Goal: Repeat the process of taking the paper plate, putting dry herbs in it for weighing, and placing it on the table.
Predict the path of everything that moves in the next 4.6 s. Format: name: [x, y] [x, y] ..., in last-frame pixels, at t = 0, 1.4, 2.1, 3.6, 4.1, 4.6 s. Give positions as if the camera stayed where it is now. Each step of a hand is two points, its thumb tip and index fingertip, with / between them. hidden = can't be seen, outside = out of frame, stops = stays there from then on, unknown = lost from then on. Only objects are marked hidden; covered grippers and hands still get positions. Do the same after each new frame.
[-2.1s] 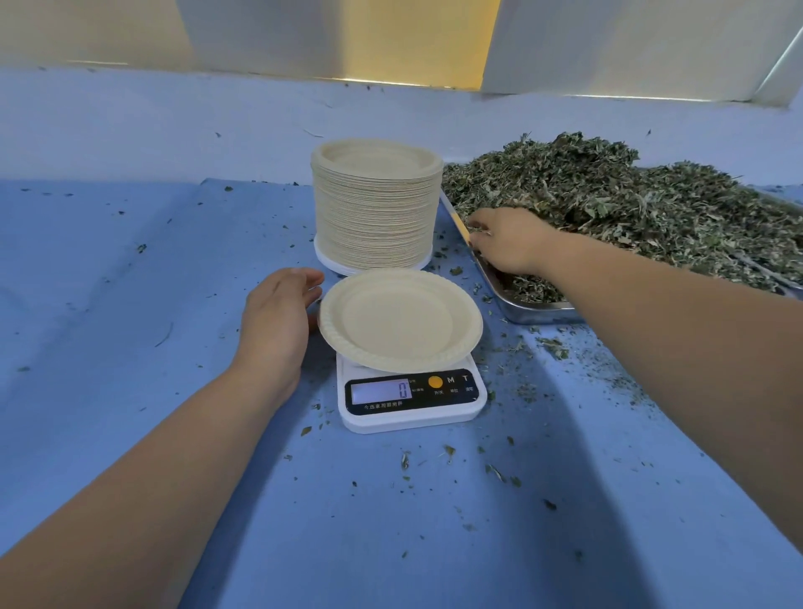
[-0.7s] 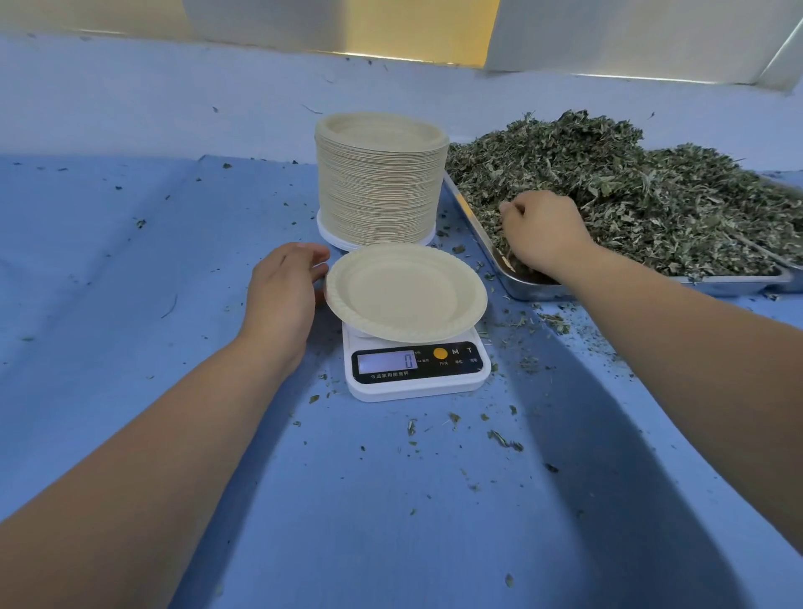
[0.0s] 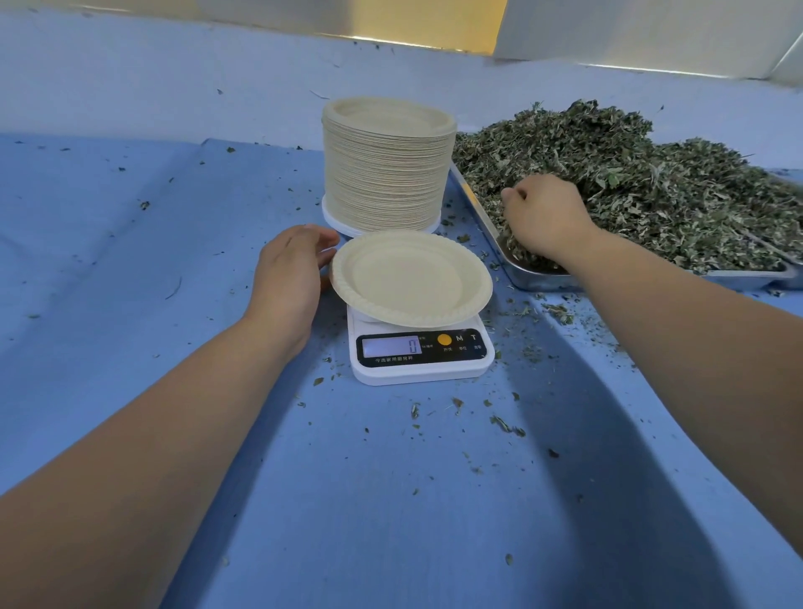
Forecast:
pinch of dried herbs: hidden hidden hidden [432, 232] [536, 186] hidden
left hand: [313, 241]/[337, 237] [316, 240]/[339, 240] [339, 235]/[356, 227] [363, 249]/[377, 236] [358, 240]/[375, 232] [351, 236]/[372, 227]
right hand: [509, 186]/[528, 215] [375, 144]/[382, 184] [531, 222]/[531, 237] [438, 235]/[422, 222] [547, 193]/[538, 173] [488, 224]/[476, 230]

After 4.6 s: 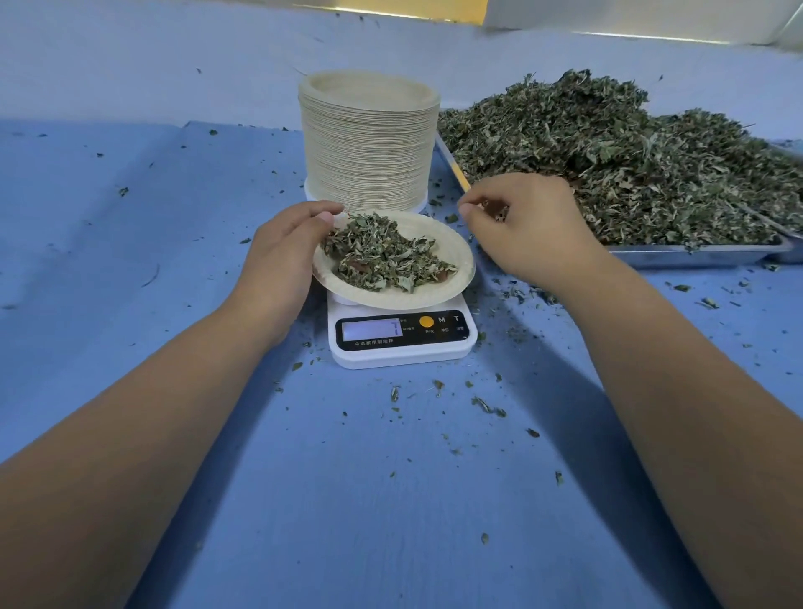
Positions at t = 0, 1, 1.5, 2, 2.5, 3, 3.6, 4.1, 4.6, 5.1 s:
beige paper plate: [395, 259] [346, 246] [118, 303] outside outside hidden hidden hidden hidden hidden
handful of dried herbs: [383, 254] [332, 242] [104, 297] outside outside hidden hidden hidden hidden hidden
left hand: [328, 216]/[350, 208] [275, 225]/[275, 193] [15, 260]/[36, 240] outside outside unknown
right hand: [471, 202]/[460, 208] [382, 236]/[402, 264] [139, 386]/[183, 324] outside outside unknown

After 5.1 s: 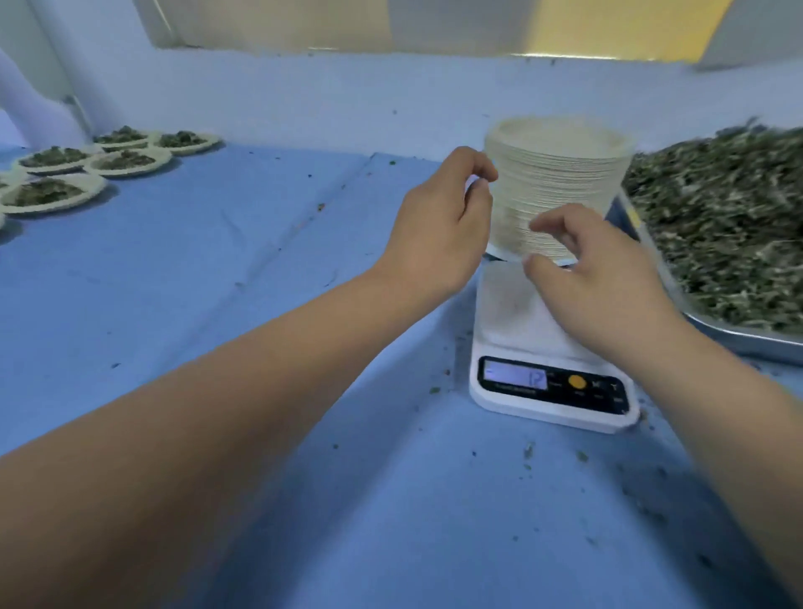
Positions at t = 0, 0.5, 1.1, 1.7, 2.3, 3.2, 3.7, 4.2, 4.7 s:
beige paper plate: [560, 137] [560, 137] [567, 137] [569, 130] [575, 252] [550, 289] [573, 295] stops
left hand: [467, 185]/[488, 184] [547, 150]/[548, 165] [521, 158]/[537, 165] [501, 130]/[521, 121] [493, 230]/[519, 205] [445, 281]/[474, 240] [425, 284]/[449, 243] [425, 285]/[451, 251] [413, 256]/[441, 242]
right hand: [526, 252]/[526, 220] [649, 275]/[680, 281] [651, 275]/[675, 272] [654, 275]/[675, 267] [647, 261]/[698, 198] [649, 295]/[615, 253] [675, 265]/[678, 247] [664, 269]/[699, 304] [680, 255]/[717, 301]

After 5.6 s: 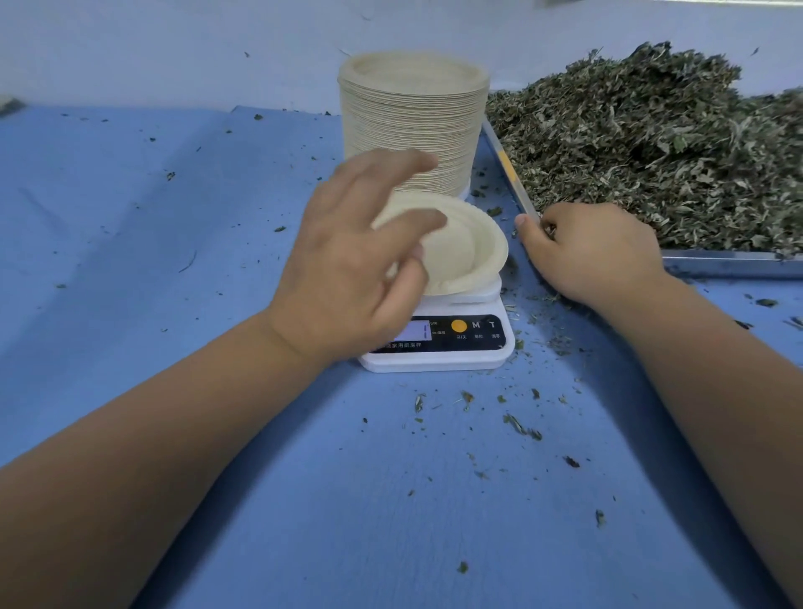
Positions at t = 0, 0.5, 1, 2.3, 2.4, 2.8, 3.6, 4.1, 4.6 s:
left hand: [403, 237]/[428, 222] [501, 337]/[489, 334] [514, 339]/[477, 343] [344, 202]/[358, 189] [341, 201]/[358, 194] [343, 206]/[355, 226] [345, 217]/[354, 248] [345, 208]/[363, 225] [341, 206]/[362, 220]
right hand: [522, 214]/[560, 248] [525, 214]/[556, 243] [526, 212]/[558, 246] [521, 213]/[554, 249] [516, 215]/[546, 253] [518, 219]/[552, 252] [558, 174]/[571, 207] [376, 206]/[404, 183] [530, 193]/[551, 235]

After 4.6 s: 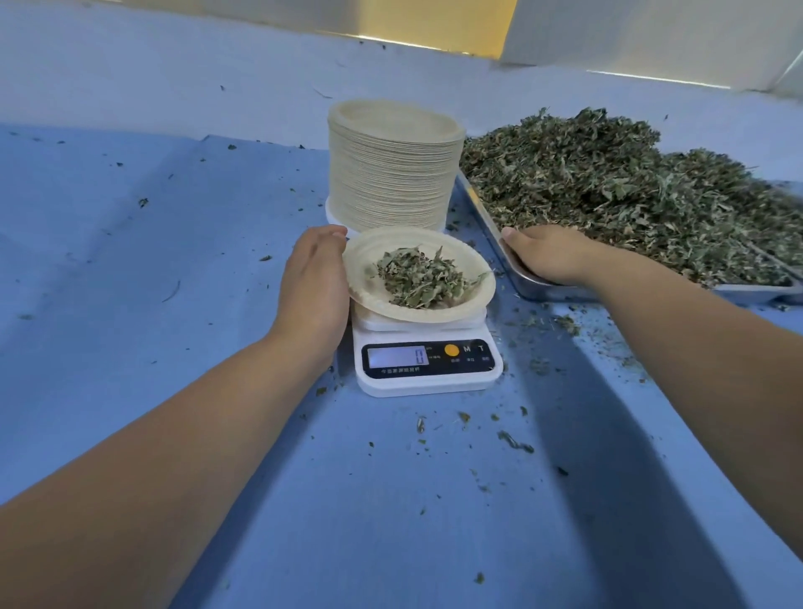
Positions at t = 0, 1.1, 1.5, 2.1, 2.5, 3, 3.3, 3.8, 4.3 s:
handful of dried herbs: hidden [534, 256] [480, 254] [386, 250] [387, 254] [387, 254] [387, 254] [395, 259] [385, 261]
left hand: [338, 238]/[354, 251] [326, 240]/[346, 231] [329, 242]/[354, 237] [346, 238]/[368, 210] [339, 236]/[364, 211] [332, 240]/[344, 210] [322, 246]/[325, 228] [342, 248]/[354, 231] [320, 245]/[326, 227]
right hand: [502, 229]/[521, 266] [515, 200]/[545, 247] [489, 139]/[510, 203] [403, 199]/[410, 235] [470, 201]/[476, 242] [508, 244]/[533, 282] [488, 239]/[487, 249] [481, 244]/[487, 267] [501, 238]/[505, 261]

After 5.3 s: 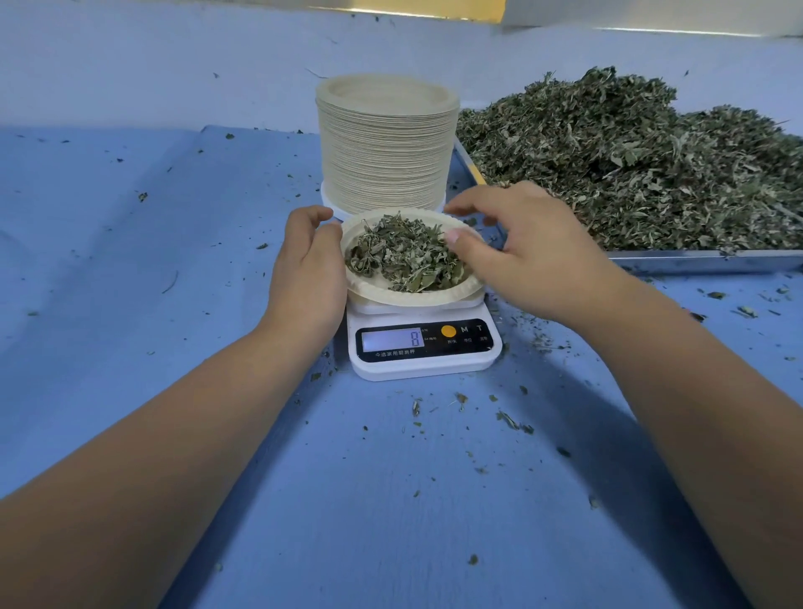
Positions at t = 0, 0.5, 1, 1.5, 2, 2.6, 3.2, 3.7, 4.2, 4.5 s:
pinch of dried herbs: hidden [378, 234] [405, 185] hidden hidden hidden hidden hidden hidden hidden
pinch of dried herbs: hidden hidden hidden hidden [421, 251] [429, 173] hidden hidden hidden hidden
thin dried herb sprig: hidden hidden hidden hidden hidden [477, 263] [477, 263] [475, 265] [478, 207] [490, 196]
right hand: [453, 226]/[446, 205] [373, 242]/[367, 227] [413, 180]/[411, 173] [504, 204]/[495, 200] [418, 261]/[407, 243] [435, 160]/[432, 147] [521, 204]/[510, 200] [500, 258]/[475, 245] [516, 212]/[509, 201] [530, 205]/[527, 196]

